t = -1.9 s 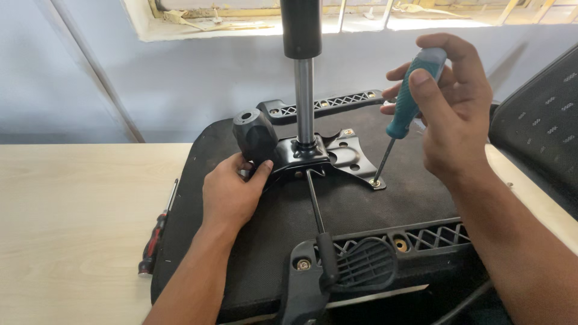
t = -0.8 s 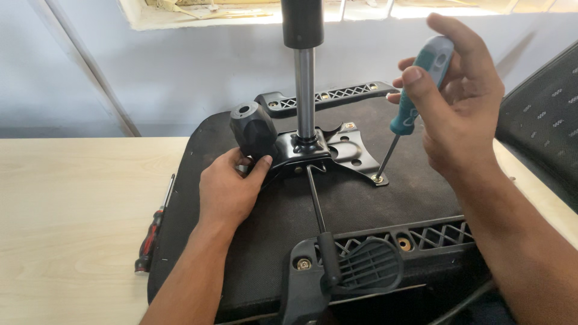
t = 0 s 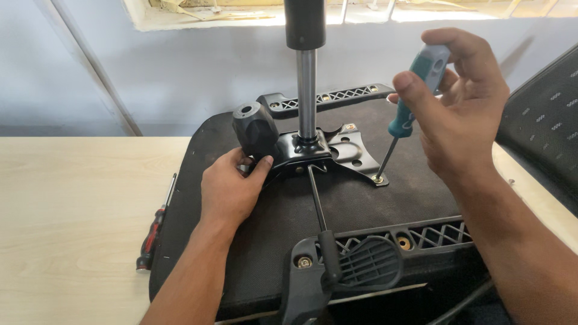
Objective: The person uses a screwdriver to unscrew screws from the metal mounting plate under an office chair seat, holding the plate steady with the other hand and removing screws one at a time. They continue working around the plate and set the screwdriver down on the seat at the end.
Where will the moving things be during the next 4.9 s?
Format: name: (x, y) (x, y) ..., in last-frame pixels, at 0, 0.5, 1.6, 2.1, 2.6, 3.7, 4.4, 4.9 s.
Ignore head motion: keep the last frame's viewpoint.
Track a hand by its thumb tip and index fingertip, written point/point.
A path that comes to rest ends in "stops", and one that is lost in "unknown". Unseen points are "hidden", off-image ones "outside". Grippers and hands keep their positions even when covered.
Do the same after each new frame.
right hand: (401, 76)/(418, 47) (414, 79)/(423, 36) (404, 88)/(437, 48) (408, 87)/(447, 41) (424, 85)/(435, 38) (406, 70)/(424, 28) (404, 72)/(426, 36) (396, 63)/(414, 30)

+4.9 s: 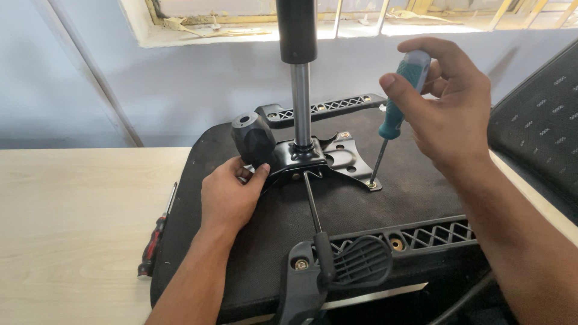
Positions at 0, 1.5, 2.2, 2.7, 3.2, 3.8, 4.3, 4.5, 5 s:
right hand: (384, 74)/(399, 44) (388, 89)/(412, 35) (409, 86)/(415, 45) (395, 95)/(422, 44) (382, 87)/(397, 58) (401, 85)/(413, 52) (394, 82)/(417, 54) (398, 85)/(410, 49) (400, 83)/(411, 59)

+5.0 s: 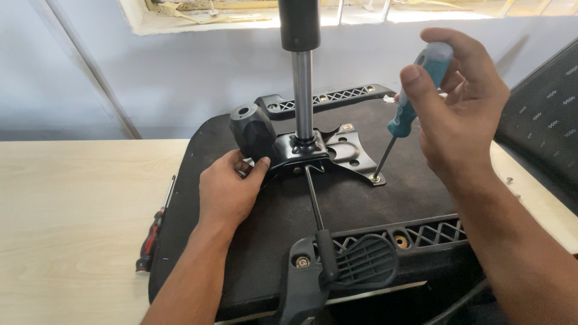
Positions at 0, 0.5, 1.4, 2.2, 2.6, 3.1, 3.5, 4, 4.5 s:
teal and grey screwdriver: (409, 105) (397, 106) (403, 103) (403, 106) (408, 106) (409, 104) (415, 109) (405, 106) (405, 106)
right hand: (409, 73)/(421, 47) (383, 83)/(407, 39) (410, 69)/(421, 33) (403, 75)/(422, 41) (418, 73)/(429, 31) (409, 74)/(431, 34) (405, 78)/(434, 47) (403, 78)/(426, 45) (414, 76)/(428, 42)

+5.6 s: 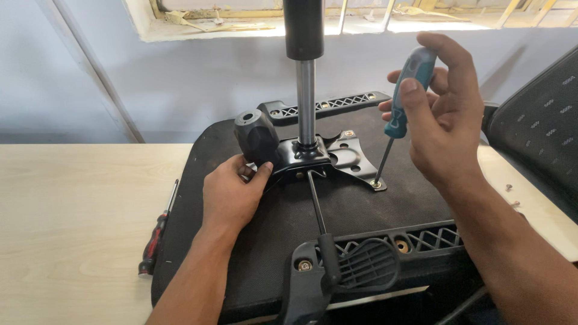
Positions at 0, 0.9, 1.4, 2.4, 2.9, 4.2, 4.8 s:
right hand: (408, 84)/(425, 40) (394, 85)/(426, 48) (397, 86)/(424, 42) (395, 85)/(422, 46) (407, 84)/(425, 44) (424, 80)/(439, 47) (421, 84)/(433, 45)

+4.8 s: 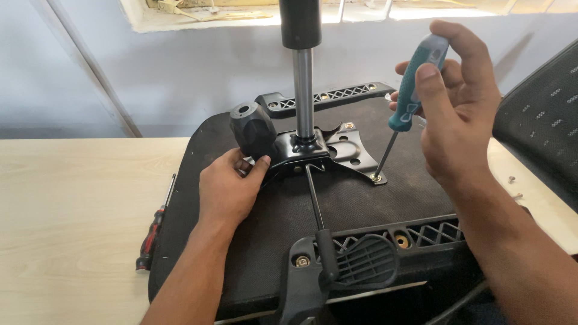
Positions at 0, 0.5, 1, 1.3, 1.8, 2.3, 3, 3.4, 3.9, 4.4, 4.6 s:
left hand: (266, 158)/(254, 161) (267, 159)/(254, 163) (266, 159)/(255, 164) (266, 158)/(254, 164) (267, 159)/(253, 167) (266, 160)/(255, 165) (386, 182)/(370, 176) (384, 182)/(374, 169) (373, 173)/(374, 168) (383, 177)/(376, 168) (384, 176)/(377, 166)
right hand: (425, 74)/(438, 32) (416, 72)/(432, 34) (409, 71)/(437, 39) (429, 72)/(442, 31) (430, 67)/(446, 33) (422, 66)/(440, 36) (409, 73)/(435, 35) (413, 72)/(442, 34) (397, 67)/(420, 39) (422, 68)/(434, 25) (412, 65)/(431, 31)

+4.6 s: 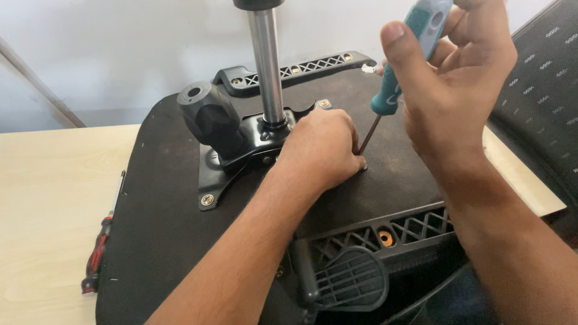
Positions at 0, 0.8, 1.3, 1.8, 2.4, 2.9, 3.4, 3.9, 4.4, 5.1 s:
teal and grey screwdriver: (396, 79) (389, 77) (377, 70) (384, 72) (385, 71) (374, 75) (387, 70) (383, 73) stops
right hand: (395, 35)/outside (384, 42)/outside (383, 33)/outside (379, 29)/outside (395, 29)/outside (374, 29)/(384, 0) (375, 32)/outside (379, 46)/outside (375, 44)/outside (375, 56)/outside

